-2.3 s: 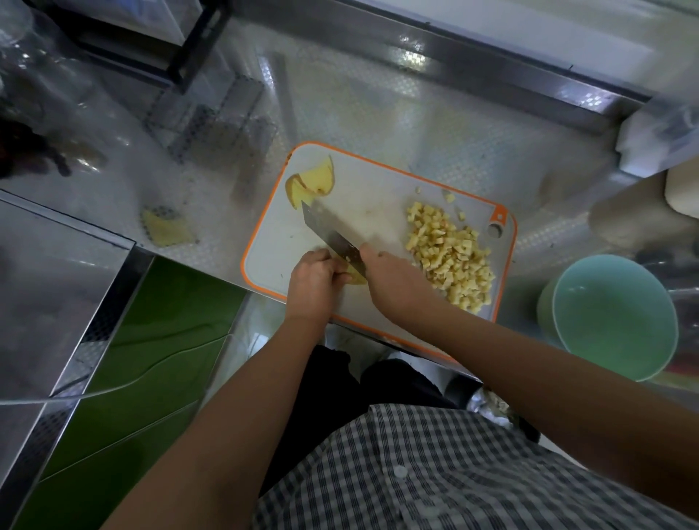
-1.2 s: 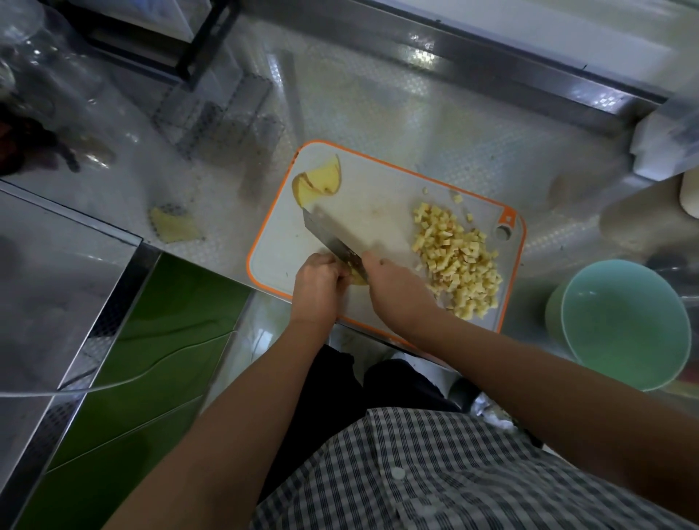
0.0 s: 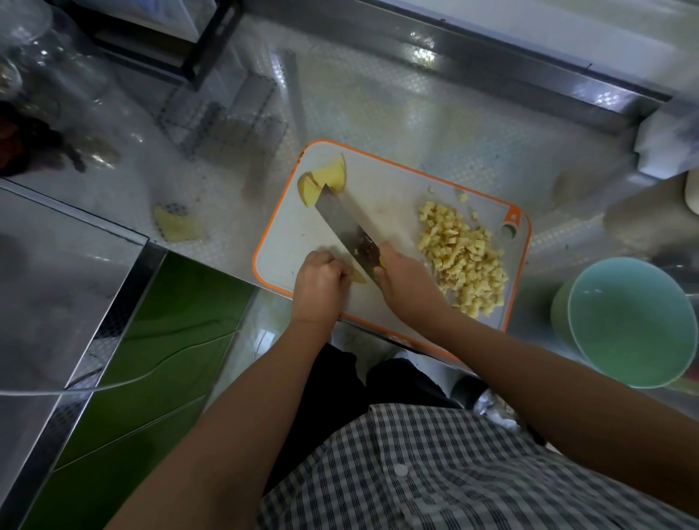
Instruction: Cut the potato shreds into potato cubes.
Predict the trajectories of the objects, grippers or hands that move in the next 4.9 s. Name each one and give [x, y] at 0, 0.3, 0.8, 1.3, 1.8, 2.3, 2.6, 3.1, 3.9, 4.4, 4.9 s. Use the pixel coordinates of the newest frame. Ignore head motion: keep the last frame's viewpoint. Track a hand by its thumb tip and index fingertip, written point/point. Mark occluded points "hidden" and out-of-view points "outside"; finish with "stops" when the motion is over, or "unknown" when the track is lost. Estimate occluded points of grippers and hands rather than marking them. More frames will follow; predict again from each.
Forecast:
steel cleaver: [348, 229] [343, 247] [331, 243] [404, 211] [409, 221] [376, 230] [389, 216] [374, 224] [383, 226] [370, 228] [371, 238]
bunch of potato strips: [353, 272] [351, 274] [349, 273] [377, 269] [371, 261] [366, 264] [372, 263] [374, 263] [373, 263] [371, 262] [367, 263]
left hand: [340, 288]/[344, 285] [340, 283]/[343, 282] [339, 283]/[341, 283] [355, 271]/[380, 250] [366, 277]/[356, 249] [360, 283]/[352, 248] [366, 277]/[362, 247] [360, 275]/[357, 266] [358, 276]/[357, 266] [359, 272]/[357, 265] [349, 276]/[354, 268]
right hand: [378, 265]/[381, 261] [378, 277]/[377, 265] [375, 274]/[368, 257] [421, 245]/[425, 238] [427, 253]/[431, 251] [404, 278]/[400, 274] [414, 262]/[413, 255] [408, 277]/[397, 267] [409, 277]/[403, 269] [402, 278]/[395, 267] [404, 282]/[395, 265]

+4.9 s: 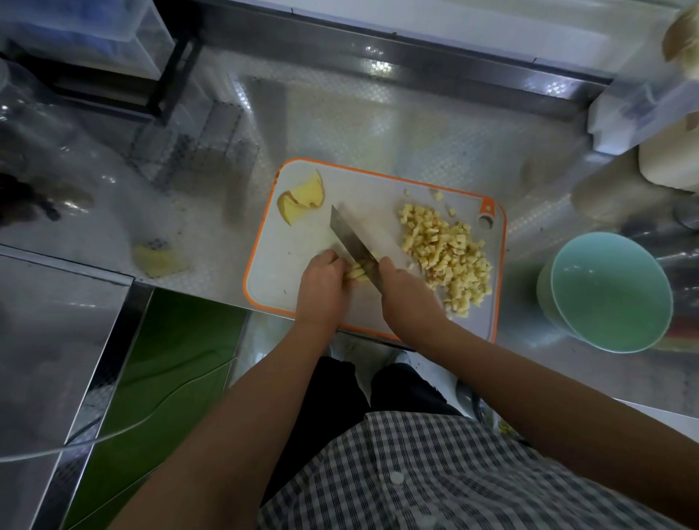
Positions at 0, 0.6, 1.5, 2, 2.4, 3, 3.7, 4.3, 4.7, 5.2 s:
steel cleaver: [356, 247] [356, 250] [342, 246] [346, 253] [355, 242] [347, 249] [339, 255] [327, 257] [333, 242] [322, 257]
bunch of potato strips: [356, 272] [354, 276] [352, 273] [350, 276] [345, 277] [344, 278] [345, 277] [351, 266] [330, 283] [355, 264]
left hand: [340, 287]/[344, 278] [341, 283]/[341, 275] [340, 281]/[338, 278] [338, 284]/[336, 278] [345, 284]/[338, 278] [338, 291]/[335, 282] [335, 293]/[329, 285] [330, 292]/[328, 294] [328, 296]/[324, 295] [325, 287]/[324, 293]
right hand: [395, 285]/[384, 270] [392, 286]/[383, 273] [381, 283]/[372, 268] [386, 289]/[377, 267] [383, 282]/[384, 269] [379, 286]/[375, 266] [372, 289]/[368, 271] [364, 290]/[357, 284] [362, 277]/[364, 265] [358, 288]/[353, 277]

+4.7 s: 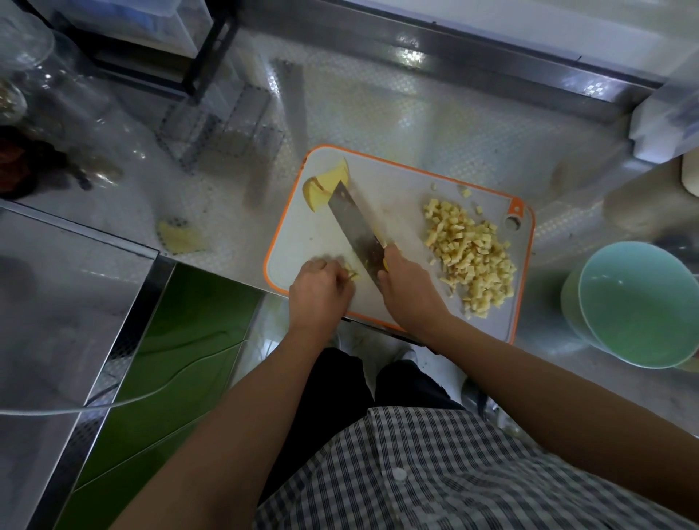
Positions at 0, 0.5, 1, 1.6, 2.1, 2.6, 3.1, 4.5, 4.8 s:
steel cleaver: [357, 231] [344, 246] [383, 216] [388, 234] [409, 231] [379, 247] [437, 230] [398, 224] [392, 222]
bunch of potato strips: [349, 272] [377, 255] [382, 258] [394, 263] hidden hidden hidden hidden hidden
single potato strip: hidden hidden hidden [411, 247] [424, 232] [398, 238] [375, 243] [391, 257] [391, 257]
left hand: [347, 285]/[343, 283] [345, 276]/[343, 282] [367, 262]/[365, 259] [379, 228]/[359, 242] [418, 228]/[400, 232] [312, 215]/[308, 223] [368, 246]/[356, 249] [380, 265]/[384, 259] [377, 262]/[384, 257]
right hand: [383, 268]/[386, 256] [377, 279]/[373, 268] [413, 255]/[417, 252] [453, 284]/[433, 266] [453, 271]/[441, 255] [412, 273]/[415, 274] [463, 267]/[465, 268] [430, 265]/[427, 251] [423, 264]/[419, 250]

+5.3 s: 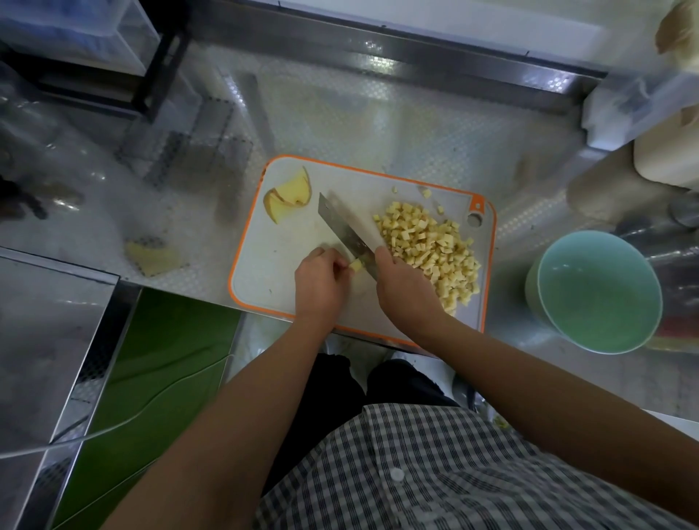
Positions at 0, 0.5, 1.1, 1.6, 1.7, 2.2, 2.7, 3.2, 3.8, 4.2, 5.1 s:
steel cleaver: [347, 233] [345, 237] [342, 235] [342, 241] [344, 236] [340, 242] [339, 240] [339, 246] [336, 246] [361, 234] [368, 234]
single potato strip: [355, 266] [352, 266] [350, 268] [349, 268] [349, 269] [347, 269] [345, 272] [342, 273] [338, 273] hidden hidden
left hand: [344, 272]/[345, 267] [344, 271]/[345, 267] [342, 273]/[343, 269] [340, 271]/[343, 268] [341, 272]/[342, 267] [343, 273]/[340, 270] [338, 274]/[338, 272] [335, 272]/[337, 273] [329, 271]/[332, 274] [349, 268]/[347, 273] [325, 251]/[328, 247]
right hand: [386, 274]/[380, 261] [386, 276]/[378, 267] [384, 277]/[375, 269] [382, 280]/[374, 269] [381, 276]/[376, 267] [378, 278]/[373, 269] [374, 280]/[371, 270] [375, 283]/[372, 270] [370, 282]/[367, 267] [388, 271]/[388, 256] [398, 268]/[399, 254]

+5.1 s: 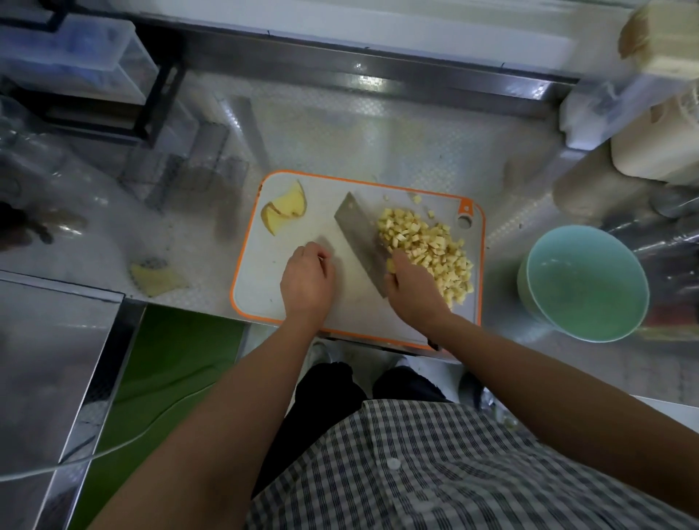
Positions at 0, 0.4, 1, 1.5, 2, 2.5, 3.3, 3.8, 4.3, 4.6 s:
steel cleaver: [363, 240] [357, 205] [370, 202] [359, 236] [358, 237] [350, 240] [345, 235] [330, 240] stops
yellow potato slice: [291, 201] [293, 192] [337, 245] [336, 250] [336, 256] [337, 257] [339, 256] [336, 260] stops
left hand: [322, 258]/[324, 255] [294, 206]/[276, 175] [335, 238]/[340, 236] [341, 266]/[325, 236] [338, 273]/[329, 241] [343, 269]/[325, 248] [335, 274]/[324, 265] [335, 276]/[323, 267] [328, 277]/[324, 269] [324, 271]/[322, 267]
right hand: [393, 271]/[393, 258] [377, 239]/[379, 235] [390, 236]/[394, 238] [390, 268]/[389, 261] [389, 270]/[389, 262] [386, 265]/[385, 259] [383, 270]/[379, 260] [375, 269]/[368, 259] [371, 271]/[365, 261] [369, 272]/[368, 264]

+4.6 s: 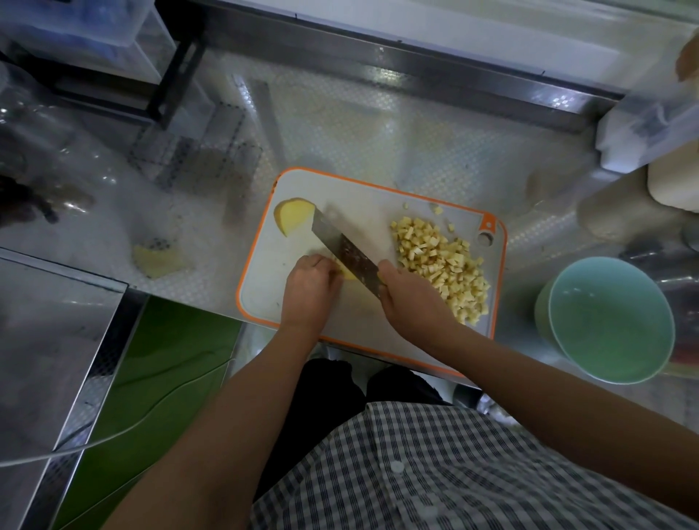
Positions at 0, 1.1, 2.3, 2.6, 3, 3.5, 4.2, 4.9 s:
steel cleaver: [346, 251] [381, 238] [378, 243] [373, 248] [366, 243] [364, 239] [353, 252] [343, 256]
yellow potato slice: [345, 271] [356, 266] [363, 277] [362, 277] [359, 276] [357, 276] [350, 280] [341, 282]
left hand: [335, 279]/[334, 274] [353, 276]/[343, 260] [364, 285]/[348, 263] [352, 285]/[344, 279] [348, 284]/[341, 282] [348, 288]/[342, 282] [345, 289]/[341, 275] [335, 282]/[334, 277]
right hand: [383, 287]/[382, 278] [406, 274]/[410, 273] [406, 280]/[408, 281] [402, 291]/[397, 280] [395, 288]/[393, 279] [392, 285]/[391, 277] [384, 294]/[382, 283] [379, 299]/[373, 286]

